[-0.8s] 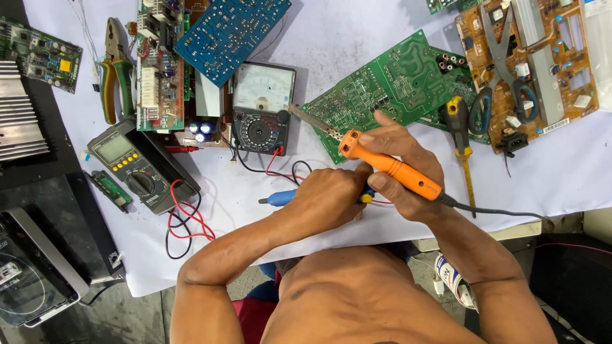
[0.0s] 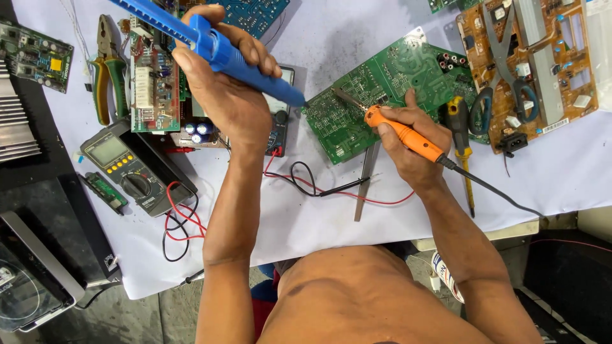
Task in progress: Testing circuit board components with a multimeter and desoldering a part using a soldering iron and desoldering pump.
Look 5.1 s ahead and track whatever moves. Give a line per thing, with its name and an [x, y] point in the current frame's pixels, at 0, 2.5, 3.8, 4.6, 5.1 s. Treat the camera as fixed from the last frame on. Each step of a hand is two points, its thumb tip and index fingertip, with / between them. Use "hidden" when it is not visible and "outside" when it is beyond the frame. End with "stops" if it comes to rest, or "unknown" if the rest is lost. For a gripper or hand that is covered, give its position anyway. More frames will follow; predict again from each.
blue desoldering pump with yellow cap: [212, 46] hidden [209, 158] [214, 156] [214, 156]
long green circuit board: [373, 96] [373, 96] [373, 96] [380, 103] [363, 143]
black multimeter probe: [342, 187] [342, 187] [287, 144] [301, 139] [295, 180]
red multimeter probe: hidden [421, 147] [413, 170] [454, 69] [435, 129]
left hand: [180, 61]/[222, 20] [222, 157]/[188, 145] [311, 139]/[307, 126] [324, 136]/[326, 126] [312, 169]/[310, 156]
right hand: [382, 125]/[387, 111] [567, 40]/[575, 32] [419, 176]/[424, 167] [427, 99]/[445, 71] [407, 140]/[414, 129]

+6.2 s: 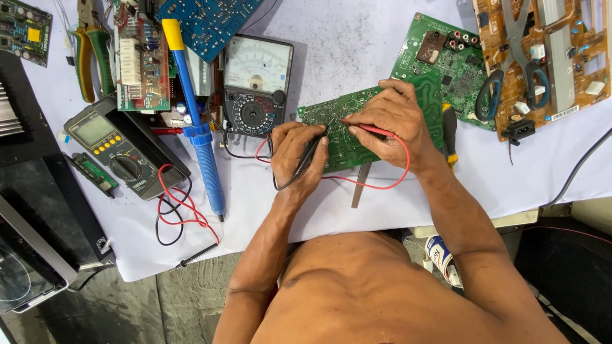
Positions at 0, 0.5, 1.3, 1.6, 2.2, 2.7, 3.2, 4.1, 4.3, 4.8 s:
black multimeter probe: [309, 151] [309, 152] [310, 152] [310, 152] [310, 154] [301, 154] [307, 148] [308, 145] [313, 146] [300, 141]
red multimeter probe: [372, 129] [371, 135] [371, 133] [371, 133] [375, 134] [376, 129] [365, 128] [359, 121] [355, 121] [361, 123]
left hand: [327, 138]/[324, 130] [325, 138]/[323, 131] [327, 140]/[327, 132] [328, 139]/[326, 132] [328, 140]/[328, 133] [318, 137]/[317, 129] [323, 134]/[320, 125] [322, 127]/[318, 120] [323, 124]/[317, 115] [317, 121]/[313, 113]
right hand: [349, 126]/[347, 119] [347, 132]/[350, 126] [348, 130]/[350, 126] [347, 129]/[351, 126] [351, 130]/[354, 127] [352, 126]/[353, 120] [346, 125]/[345, 115] [341, 119]/[340, 108] stops

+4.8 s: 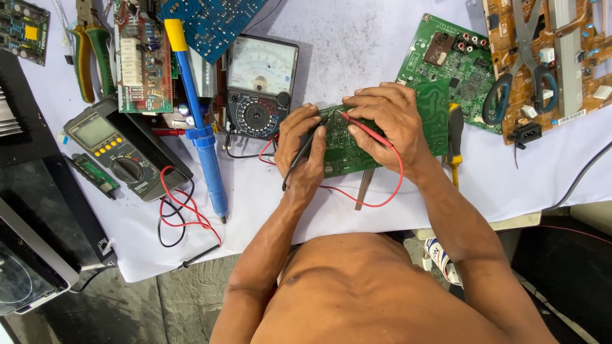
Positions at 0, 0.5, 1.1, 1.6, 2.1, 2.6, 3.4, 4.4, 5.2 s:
black multimeter probe: [305, 145] [304, 146] [303, 147] [304, 147] [303, 147] [306, 146] [302, 148] [294, 153] [292, 154]
left hand: [323, 127]/[319, 119] [322, 127]/[319, 119] [323, 126]/[320, 119] [325, 127]/[320, 119] [325, 127]/[321, 119] [328, 126]/[323, 116] [324, 128]/[320, 118] [316, 131]/[315, 122] [310, 132]/[310, 129]

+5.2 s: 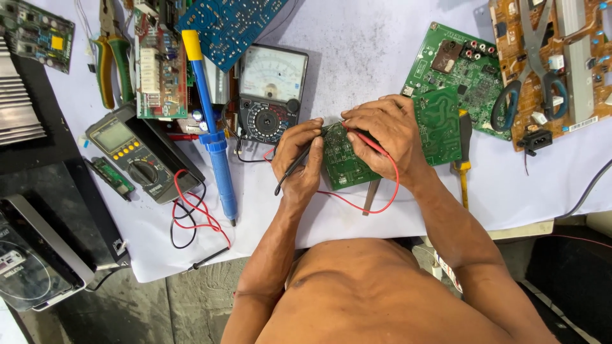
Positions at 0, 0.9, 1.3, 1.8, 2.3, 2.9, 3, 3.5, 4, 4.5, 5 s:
long green circuit board: [388, 140] [390, 119] [390, 124] [390, 124] [390, 125] [390, 123] stops
black multimeter probe: [300, 158] [308, 136] [303, 140] [303, 135] stops
red multimeter probe: [368, 141] [367, 107] [367, 113] stops
left hand: [318, 137]/[318, 133] [323, 116]/[319, 107] [320, 115]/[318, 109] [320, 114]/[317, 108] [318, 114]/[315, 109] [317, 115]/[315, 108] [317, 115]/[314, 108] [316, 115]/[315, 108] [314, 114]/[314, 107] [319, 114]/[318, 107] [323, 111]/[320, 105]
right hand: [344, 134]/[344, 127] [347, 99]/[349, 94] [345, 108]/[349, 100] stops

